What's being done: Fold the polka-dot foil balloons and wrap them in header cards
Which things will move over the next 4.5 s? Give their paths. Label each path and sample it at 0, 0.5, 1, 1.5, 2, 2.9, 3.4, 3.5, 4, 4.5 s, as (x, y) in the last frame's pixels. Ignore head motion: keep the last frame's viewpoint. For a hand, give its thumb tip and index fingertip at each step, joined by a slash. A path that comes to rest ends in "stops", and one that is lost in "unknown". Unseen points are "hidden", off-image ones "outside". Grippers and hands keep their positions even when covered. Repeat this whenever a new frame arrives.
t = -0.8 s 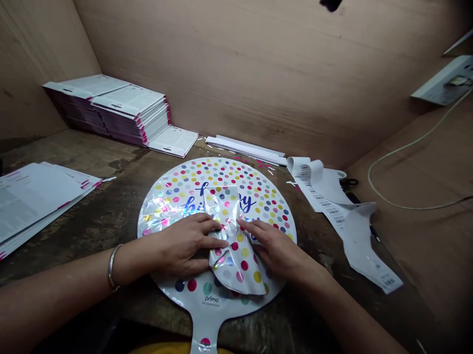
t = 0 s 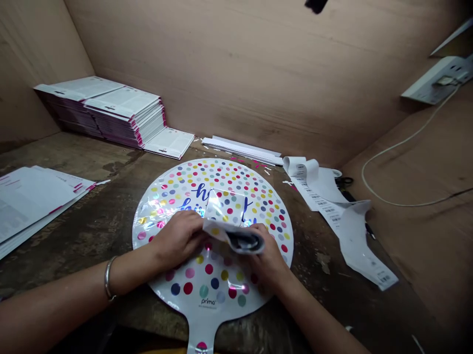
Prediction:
polka-dot foil balloon: (231, 224) (223, 219) (224, 219) (230, 246) (225, 248) (227, 223) (231, 226) (231, 226) (234, 222) (230, 222)
left hand: (204, 232)/(207, 235) (207, 216)/(208, 215) (208, 223)/(216, 219) (200, 233)/(210, 228) (200, 261)/(216, 254) (213, 229)/(202, 232) (213, 224)/(210, 222) (214, 224)/(211, 223) (229, 253)/(243, 235) (214, 207)/(222, 203)
right hand: (241, 240)/(232, 237) (241, 218)/(245, 228) (245, 222)/(247, 222) (254, 252)/(241, 242) (245, 261)/(227, 249) (249, 231)/(250, 241) (252, 237)/(249, 235) (251, 237)/(245, 231) (238, 248)/(238, 221) (248, 245)/(233, 222)

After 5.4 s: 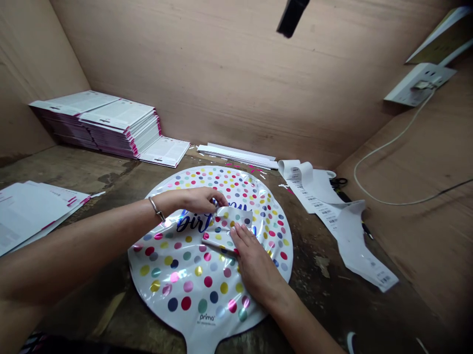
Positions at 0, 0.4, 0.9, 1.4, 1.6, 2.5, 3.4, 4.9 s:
polka-dot foil balloon: (227, 230) (226, 230) (226, 229) (226, 223) (219, 243) (228, 285) (229, 263) hidden
left hand: (212, 210)/(224, 209) (213, 214)/(224, 210) (223, 201)/(218, 202) (227, 226)/(224, 230) (211, 241)/(215, 244) (216, 275)/(220, 280) (200, 278)/(201, 233) (2, 258)/outside
right hand: (246, 254)/(230, 229) (246, 254)/(230, 229) (246, 253)/(230, 229) (249, 254)/(234, 225) (234, 265)/(231, 238) (223, 253)/(230, 215) (245, 280)/(232, 259) unknown

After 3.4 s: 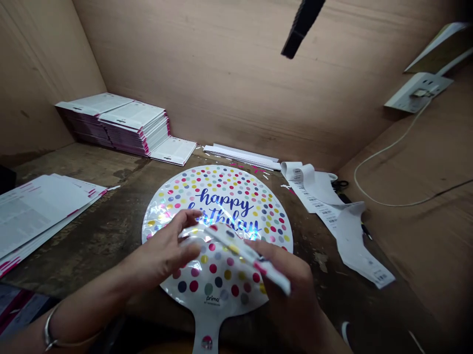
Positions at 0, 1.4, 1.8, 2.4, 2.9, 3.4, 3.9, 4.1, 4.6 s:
polka-dot foil balloon: (235, 248) hidden (254, 250) (254, 244) (234, 245) (254, 244) (241, 245) (239, 251) hidden
white printed header card: (37, 211) outside (91, 200) (206, 233) (198, 224) (206, 228) (209, 231) (216, 234) (213, 228)
left hand: (211, 258)/(209, 223) (36, 239)/(32, 225) (107, 224)/(133, 205) (205, 271)/(219, 219) (201, 274)/(217, 216) (201, 268)/(216, 212) (200, 270)/(217, 215) (205, 279)/(225, 219) (203, 271)/(226, 247)

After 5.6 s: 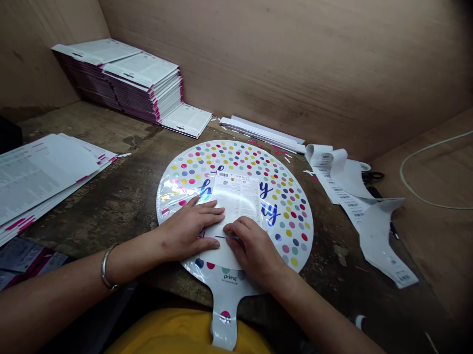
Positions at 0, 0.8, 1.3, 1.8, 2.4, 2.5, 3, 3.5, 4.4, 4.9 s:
white printed header card: (233, 218) (232, 218) (231, 216) (232, 214) (234, 217) (230, 217) (235, 213) (236, 213) (239, 209) (238, 202)
white adhesive backing strip: (220, 237) (222, 237) (226, 235) (221, 216) (263, 238) (272, 247) (329, 303) stops
left hand: (218, 245)/(227, 217) (218, 245)/(227, 219) (217, 246)/(227, 219) (217, 244)/(228, 220) (213, 243)/(225, 216) (211, 241)/(223, 215) (214, 234)/(226, 211) (213, 234)/(226, 213) (227, 247)/(233, 243) (225, 227)/(224, 229)
right hand: (230, 237)/(224, 234) (230, 240)/(221, 238) (233, 235)/(228, 238) (224, 232)/(221, 237) (268, 267)/(267, 280) (311, 295)/(294, 288) (261, 260)/(244, 237) (258, 252)/(261, 224) (254, 251)/(255, 228) (251, 231)/(252, 242)

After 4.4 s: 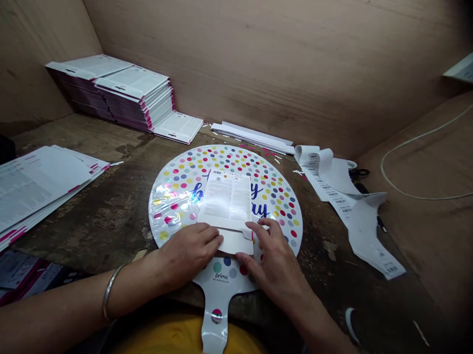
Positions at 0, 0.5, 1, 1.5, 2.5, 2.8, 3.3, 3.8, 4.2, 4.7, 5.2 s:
polka-dot foil balloon: (256, 205) (256, 205) (256, 205) (256, 205) (256, 205) (256, 205) (242, 202) (229, 200) (228, 201) stops
white printed header card: (226, 209) (225, 203) (225, 202) (238, 205) (227, 206) (249, 218) (180, 121) stops
left hand: (217, 248)/(223, 244) (215, 228)/(214, 231) (210, 225)/(210, 194) (230, 233)/(230, 218) (225, 231)/(222, 220) (234, 247)/(234, 210) (172, 135)/(183, 132) (198, 192)/(207, 179) (192, 266)/(200, 274) (214, 267)/(216, 271) (224, 211)/(218, 225)
right hand: (243, 250)/(243, 227) (241, 231)/(242, 241) (240, 220)/(249, 225) (269, 238)/(267, 233) (311, 271)/(303, 273) (263, 229)/(250, 220) unknown

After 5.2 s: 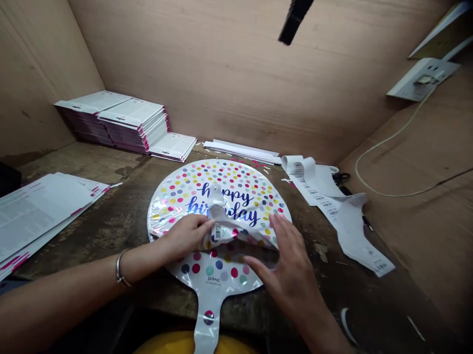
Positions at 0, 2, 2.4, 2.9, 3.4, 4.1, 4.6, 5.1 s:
polka-dot foil balloon: (220, 214) (228, 198) (218, 210) (218, 206) (223, 196) (220, 202) (216, 204) (215, 206)
left hand: (217, 222)/(213, 236) (177, 196)/(175, 187) (165, 230)/(179, 229) (170, 226)/(184, 227) (167, 196)/(168, 201) (170, 192)/(164, 198) (218, 228)/(227, 209) (225, 240)/(233, 220)
right hand: (247, 255)/(263, 218) (250, 226)/(239, 211) (260, 266)/(234, 231) (274, 239)/(258, 226) (273, 215)/(272, 225) (275, 208)/(276, 215) (274, 210)/(274, 214) (288, 237)/(292, 222)

